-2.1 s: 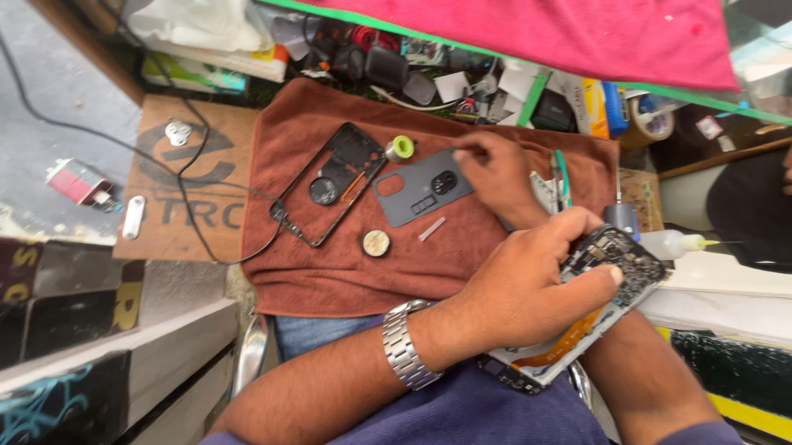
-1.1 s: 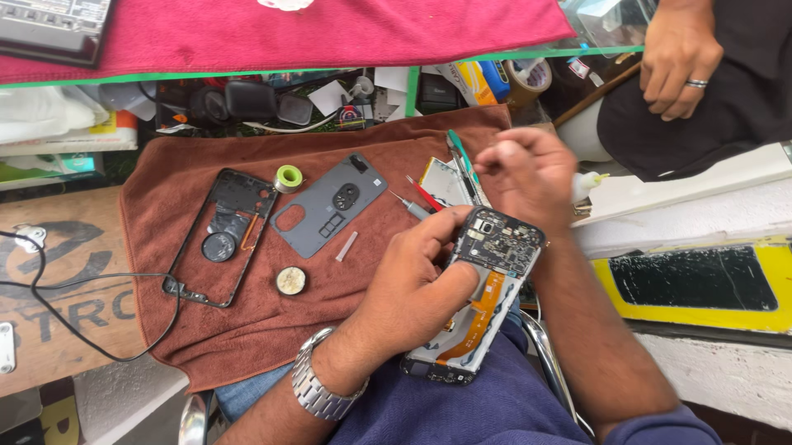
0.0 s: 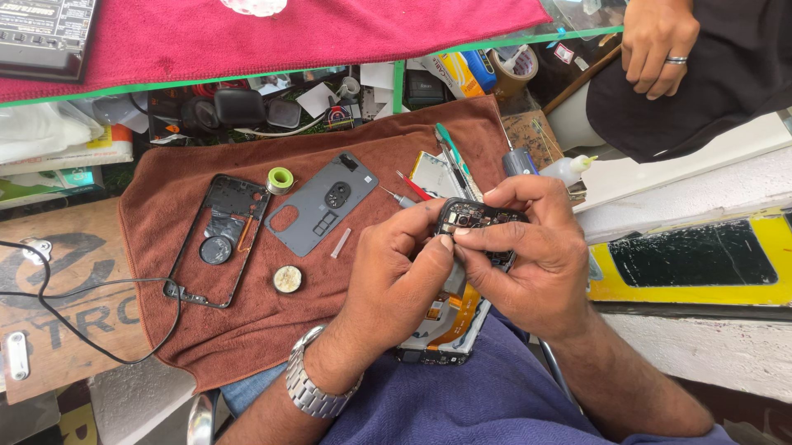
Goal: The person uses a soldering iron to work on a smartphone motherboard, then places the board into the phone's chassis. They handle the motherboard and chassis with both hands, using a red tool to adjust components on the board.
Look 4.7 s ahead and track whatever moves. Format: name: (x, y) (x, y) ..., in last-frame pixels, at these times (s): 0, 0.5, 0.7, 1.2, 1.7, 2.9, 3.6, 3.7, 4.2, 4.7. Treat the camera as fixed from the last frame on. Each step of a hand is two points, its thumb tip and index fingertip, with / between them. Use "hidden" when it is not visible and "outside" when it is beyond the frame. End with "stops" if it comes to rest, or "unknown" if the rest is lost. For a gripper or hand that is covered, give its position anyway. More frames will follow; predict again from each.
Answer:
open smartphone chassis with motherboard: (455, 282) (447, 287) (433, 267) (347, 224) (413, 240) (459, 305) (437, 314) (440, 316) stops
thin red-handled tool: (418, 190) (418, 190) (418, 190) (418, 190) hidden (415, 193) (459, 186) (467, 185) (550, 182) (547, 187)
left hand: (445, 240)/(468, 218) (426, 239)/(441, 220) (394, 228)/(407, 203) (297, 184)/(311, 172) (363, 186)/(414, 174) (456, 246)/(430, 222) (427, 250)/(440, 218) (427, 253)/(441, 220) (445, 262)/(457, 228) (446, 261)/(459, 232)
right hand: (458, 252)/(462, 236) (454, 248)/(468, 215) (460, 237)/(480, 181) (456, 212)/(472, 149) (480, 199)/(463, 184) (420, 208)/(427, 197) (446, 171)/(446, 163) (473, 167)/(472, 147) (563, 195)/(539, 197) (546, 206)/(526, 209)

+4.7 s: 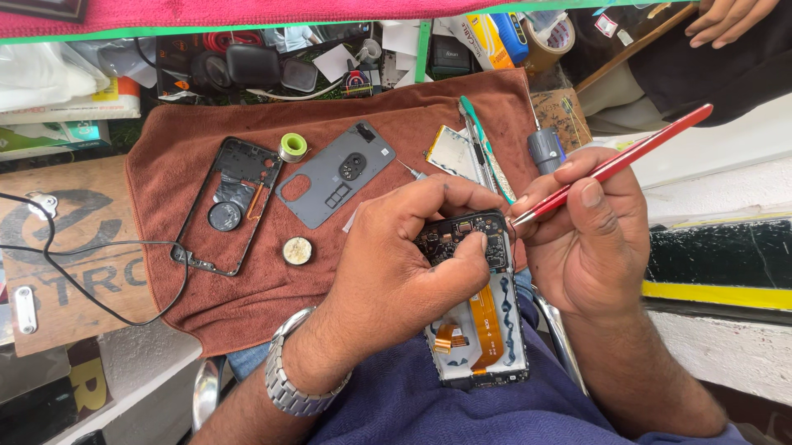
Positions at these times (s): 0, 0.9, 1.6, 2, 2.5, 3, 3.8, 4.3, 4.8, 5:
thin red-handled tool: (611, 166) (638, 210) (643, 191) (643, 217) (640, 223) (642, 244) (642, 255) (640, 250) (646, 210) (664, 225)
left hand: (482, 240)/(498, 210) (484, 250)/(491, 210) (488, 248)/(499, 212) (487, 251)/(496, 209) (487, 249)/(492, 206) (484, 248)/(494, 215) (479, 251)/(485, 229) (480, 249)/(485, 228) (478, 241)/(482, 220) (487, 238)/(482, 215)
right hand: (595, 187)/(570, 188) (593, 224)/(585, 204) (604, 212)/(586, 202) (584, 228)/(582, 212) (573, 228)/(577, 206) (577, 244)/(583, 222) (575, 254)/(589, 223) (560, 244)/(574, 222) (580, 228)/(578, 207) (590, 237)/(587, 221)

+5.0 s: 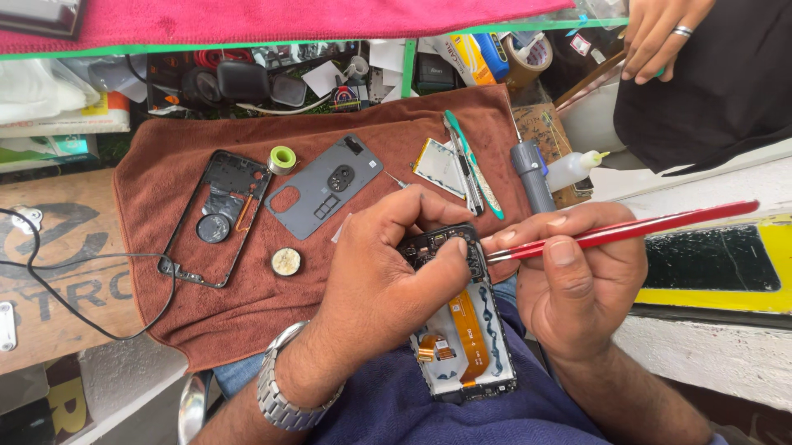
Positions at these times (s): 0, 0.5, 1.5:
thin red-handled tool: (622, 231) (607, 246) (580, 209)
left hand: (465, 248)/(461, 227) (479, 263)/(459, 222) (472, 253)/(459, 219)
right hand: (560, 245)/(558, 230) (547, 259)/(543, 249) (503, 264)/(503, 234)

